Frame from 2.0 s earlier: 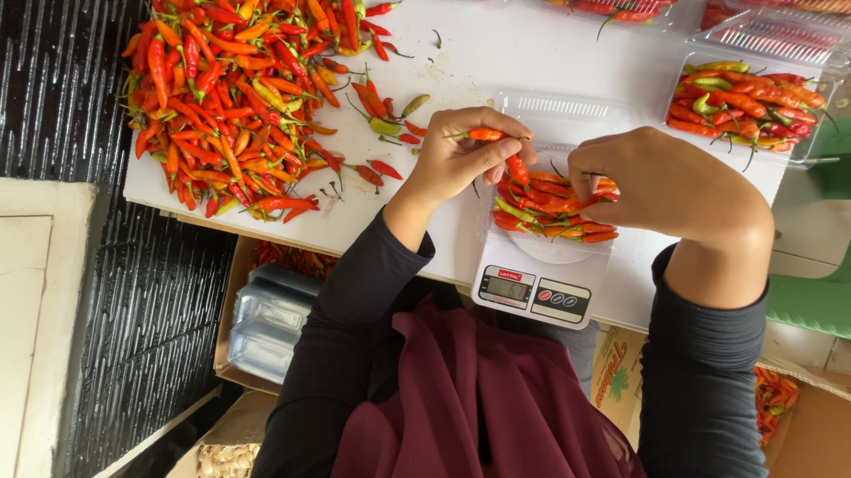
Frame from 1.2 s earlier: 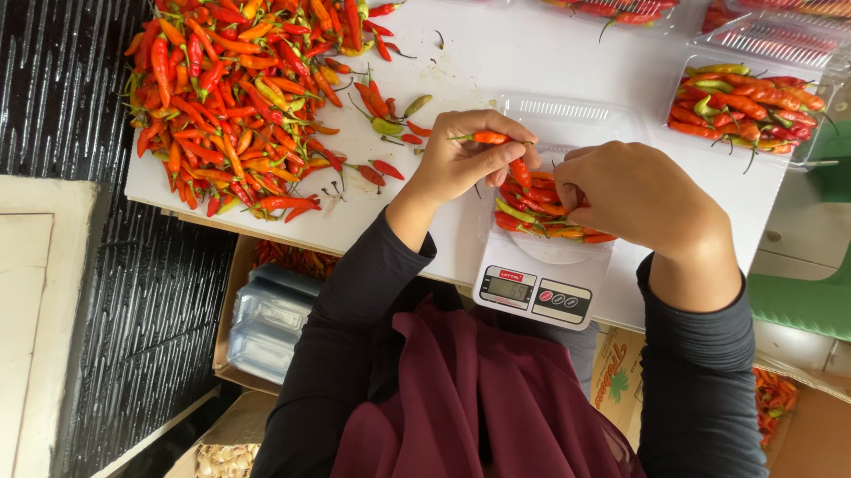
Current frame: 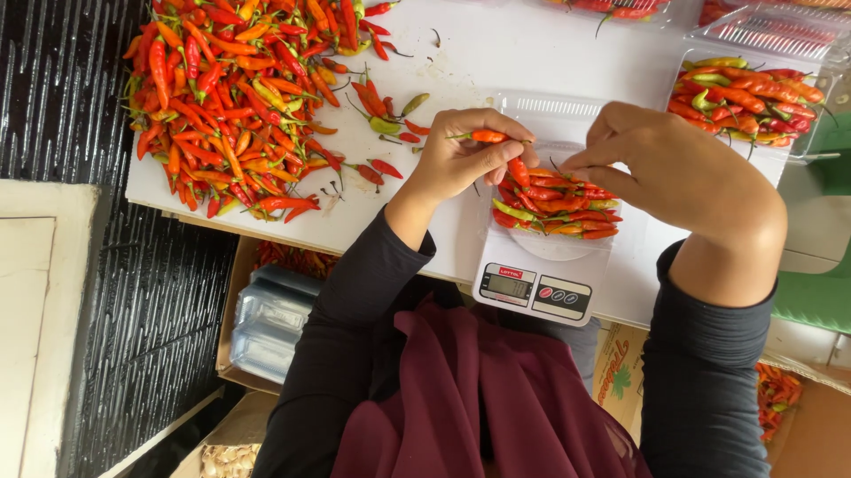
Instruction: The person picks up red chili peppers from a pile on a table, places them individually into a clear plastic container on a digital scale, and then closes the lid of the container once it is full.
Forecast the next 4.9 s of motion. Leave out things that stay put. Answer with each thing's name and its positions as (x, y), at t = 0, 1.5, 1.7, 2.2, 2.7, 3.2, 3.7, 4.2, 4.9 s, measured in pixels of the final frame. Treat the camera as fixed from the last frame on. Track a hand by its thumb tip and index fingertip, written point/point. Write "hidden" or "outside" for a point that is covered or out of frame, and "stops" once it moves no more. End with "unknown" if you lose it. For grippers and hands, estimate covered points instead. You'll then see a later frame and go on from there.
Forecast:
small orange-red chili with green stem: (487, 135) (485, 135) (489, 137) (507, 158) (599, 203) (583, 213) hidden hidden hidden
plump red chili: (519, 171) (599, 194) (602, 195) hidden hidden hidden hidden hidden hidden
left hand: (518, 147)/(529, 144) (519, 140)/(532, 132) (521, 143)/(535, 135) (532, 156)/(528, 161) (526, 136)/(539, 131) (525, 136)/(537, 136) (522, 133)/(536, 136) (485, 105)/(501, 108) (393, 146)/(409, 145)
right hand: (584, 172)/(559, 171) (605, 196)/(613, 193) (596, 171)/(589, 151) (505, 159)/(496, 147) (616, 196)/(609, 204) (608, 203)/(593, 220) (596, 201)/(578, 182) (573, 180)/(569, 170) (419, 110)/(388, 72)

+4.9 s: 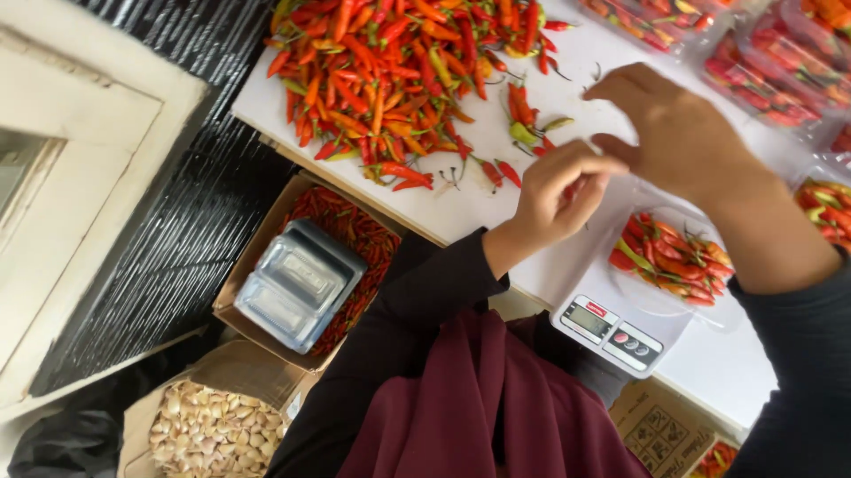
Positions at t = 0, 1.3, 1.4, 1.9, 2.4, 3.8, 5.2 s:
handful of red and orange chilies: hidden (460, 90) (471, 93) (552, 123) (713, 184) (836, 204) (806, 202)
slender orange-red chili: hidden hidden hidden (516, 129) (660, 190) (779, 206) (738, 205)
wrinkled red chili with green stem: hidden hidden hidden hidden (735, 217) (841, 246) (804, 242)
wrinkled yellow-orange chili: hidden hidden hidden (581, 158) (718, 257) stops
small thin red chili: hidden hidden hidden hidden (674, 138) (754, 183) (754, 183)
left hand: (604, 170)/(622, 176) (495, 191)/(510, 197) (498, 191)/(511, 197) (508, 196)/(526, 195) (651, 196)/(663, 144) (697, 227)/(703, 233) (695, 232)/(703, 238)
right hand: (599, 140)/(588, 97) (464, 106)/(451, 85) (467, 110)/(465, 100) (539, 135)/(537, 126) (690, 185)/(700, 190) (812, 207)/(832, 208) (768, 207)/(786, 207)

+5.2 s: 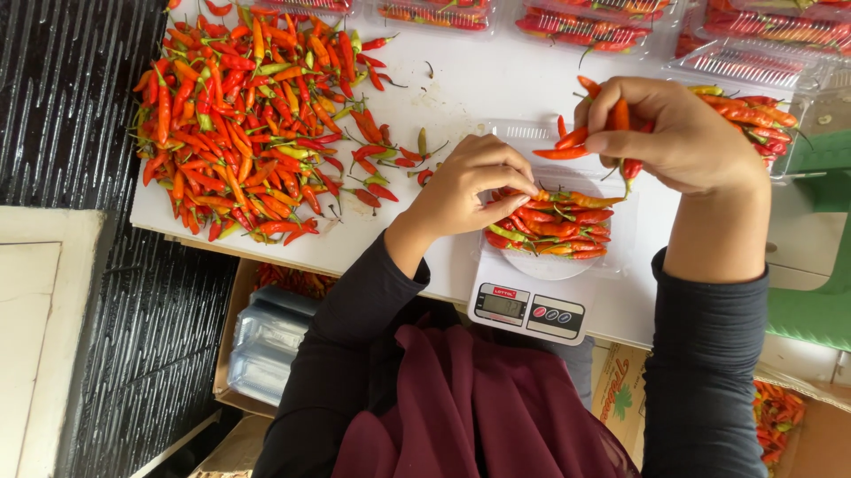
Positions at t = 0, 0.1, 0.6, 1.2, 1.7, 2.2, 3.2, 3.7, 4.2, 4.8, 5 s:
handful of red and orange chilies: (614, 127) (607, 136) (604, 144) (607, 143) (578, 156) (618, 147) (603, 163) (581, 172) (594, 194) (610, 179) (605, 169)
slender orange-red chili: (560, 153) (552, 165) (548, 177) (550, 176) (525, 188) (536, 199) hidden hidden hidden hidden hidden
wrinkled red chili with green stem: (630, 167) (622, 177) (618, 185) (621, 184) (591, 195) (626, 190) (622, 203) hidden hidden hidden hidden
left hand: (532, 192)/(536, 196) (529, 190)/(536, 195) (530, 192)/(541, 198) (528, 187)/(530, 194) (529, 199)/(515, 164) (529, 203)/(518, 202) (530, 202)/(532, 195) (524, 193)/(520, 192) (522, 211)/(513, 214) (536, 214)/(525, 213) (535, 213)/(523, 211)
right hand: (586, 145)/(600, 139) (579, 156)/(584, 152) (572, 167)/(576, 160) (573, 166)/(577, 160) (545, 178)/(556, 172) (578, 169)/(586, 164) (574, 188)/(575, 185) (549, 193)/(556, 190) (584, 217)/(583, 229) (595, 201)/(599, 209) (575, 192)/(584, 195)

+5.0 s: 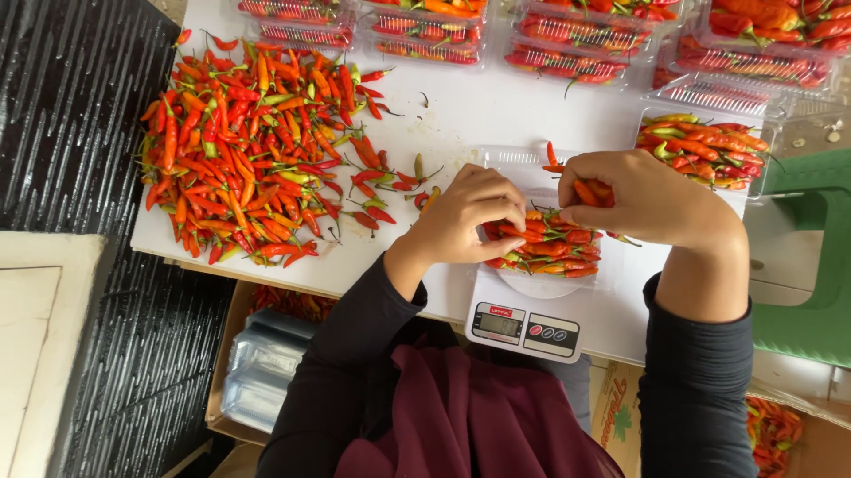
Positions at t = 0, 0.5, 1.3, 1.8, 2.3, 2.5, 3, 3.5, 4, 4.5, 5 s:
handful of red and orange chilies: (590, 193) (578, 192) (534, 191) (591, 175) (609, 170) (611, 168) (614, 183) (590, 211) (548, 210) (519, 220) (554, 204)
wrinkled red chili with green stem: hidden hidden hidden (591, 216) (608, 211) (612, 209) (620, 222) hidden hidden hidden hidden
left hand: (527, 234)/(515, 233) (526, 234)/(530, 226) (516, 236)/(504, 215) (519, 243)/(516, 243) (506, 260)/(512, 264) (505, 258)/(510, 260) (501, 251)/(506, 253) (503, 248)/(505, 245) (495, 253)/(501, 241) (507, 272)/(484, 245) (497, 246)/(486, 241)
right hand: (564, 214)/(572, 217) (551, 215)/(556, 215) (500, 216)/(515, 207) (550, 195)/(571, 185) (565, 189)/(582, 178) (570, 186)/(582, 174) (573, 204)/(576, 192) (563, 235)/(566, 241) (523, 228)/(533, 221) (485, 233)/(508, 229) (500, 218)/(525, 212)

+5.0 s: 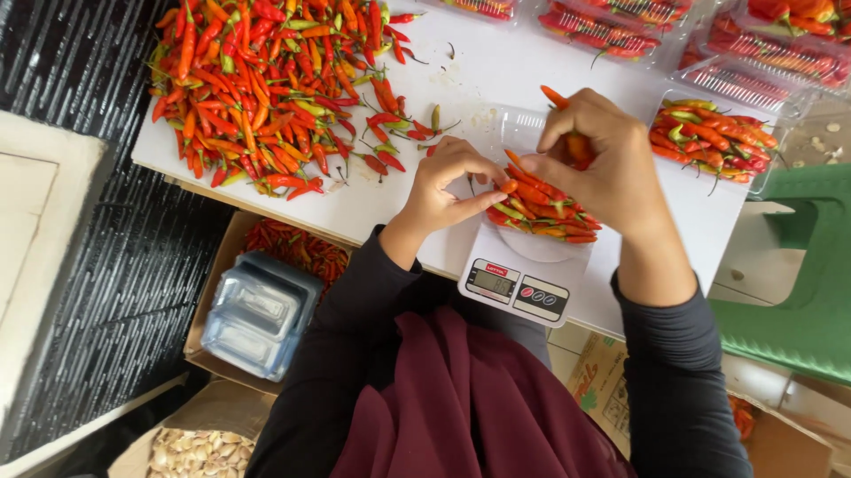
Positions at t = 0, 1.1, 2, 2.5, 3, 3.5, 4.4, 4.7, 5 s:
handful of red and orange chilies: (574, 147) (599, 209) (560, 161) (537, 190) (543, 214) hidden hidden hidden hidden
wrinkled red chili with green stem: hidden hidden hidden (516, 201) (516, 221) (517, 219) (524, 222) (517, 222) (519, 217)
left hand: (508, 191)/(499, 184) (492, 193)/(499, 185) (508, 213)/(505, 184) (498, 198)/(503, 196) (501, 205)/(495, 210) (508, 213)/(505, 211) (506, 217)/(511, 213) (506, 217)/(507, 218) (504, 224)/(512, 223)
right hand: (519, 157)/(545, 153) (574, 215)/(580, 221) (515, 173)/(529, 160) (510, 197)/(505, 188) (528, 226)/(522, 221) (520, 238)/(531, 219) (543, 227)/(548, 217) (531, 233)/(529, 215) (538, 217)/(547, 215)

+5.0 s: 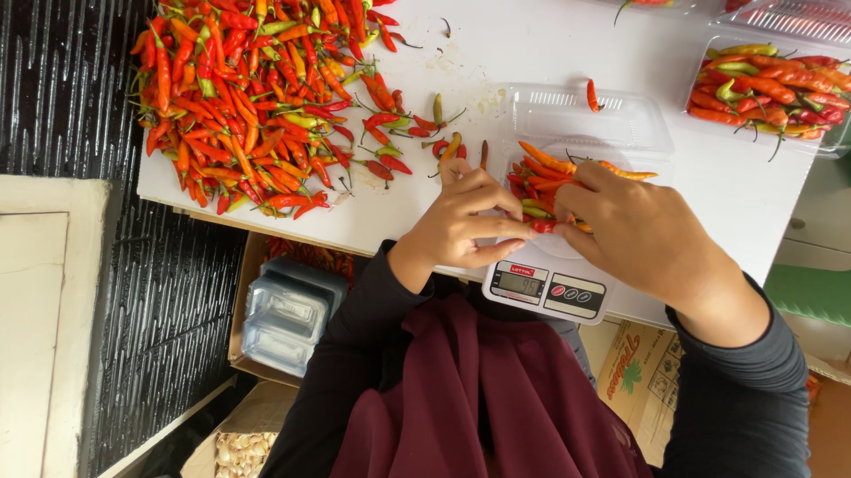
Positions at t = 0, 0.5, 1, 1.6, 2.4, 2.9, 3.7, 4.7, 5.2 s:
wrinkled yellow-orange chili: (626, 173) hidden hidden hidden (627, 176) (523, 186) (531, 234) stops
left hand: (527, 236)/(536, 235) (523, 246)/(541, 234) (506, 217)/(523, 215) (507, 208)/(517, 200) (507, 208)/(520, 192) (487, 189)/(498, 182) (519, 224)/(516, 224) (519, 221)/(516, 227) (533, 234)/(532, 224)
right hand: (564, 219)/(575, 215) (616, 201)/(576, 194) (583, 205)/(590, 186) (567, 204)/(572, 190) (586, 181)/(585, 173) (530, 182)/(538, 172) (574, 218)/(565, 231) (552, 234)/(555, 221) (618, 183)/(619, 168)

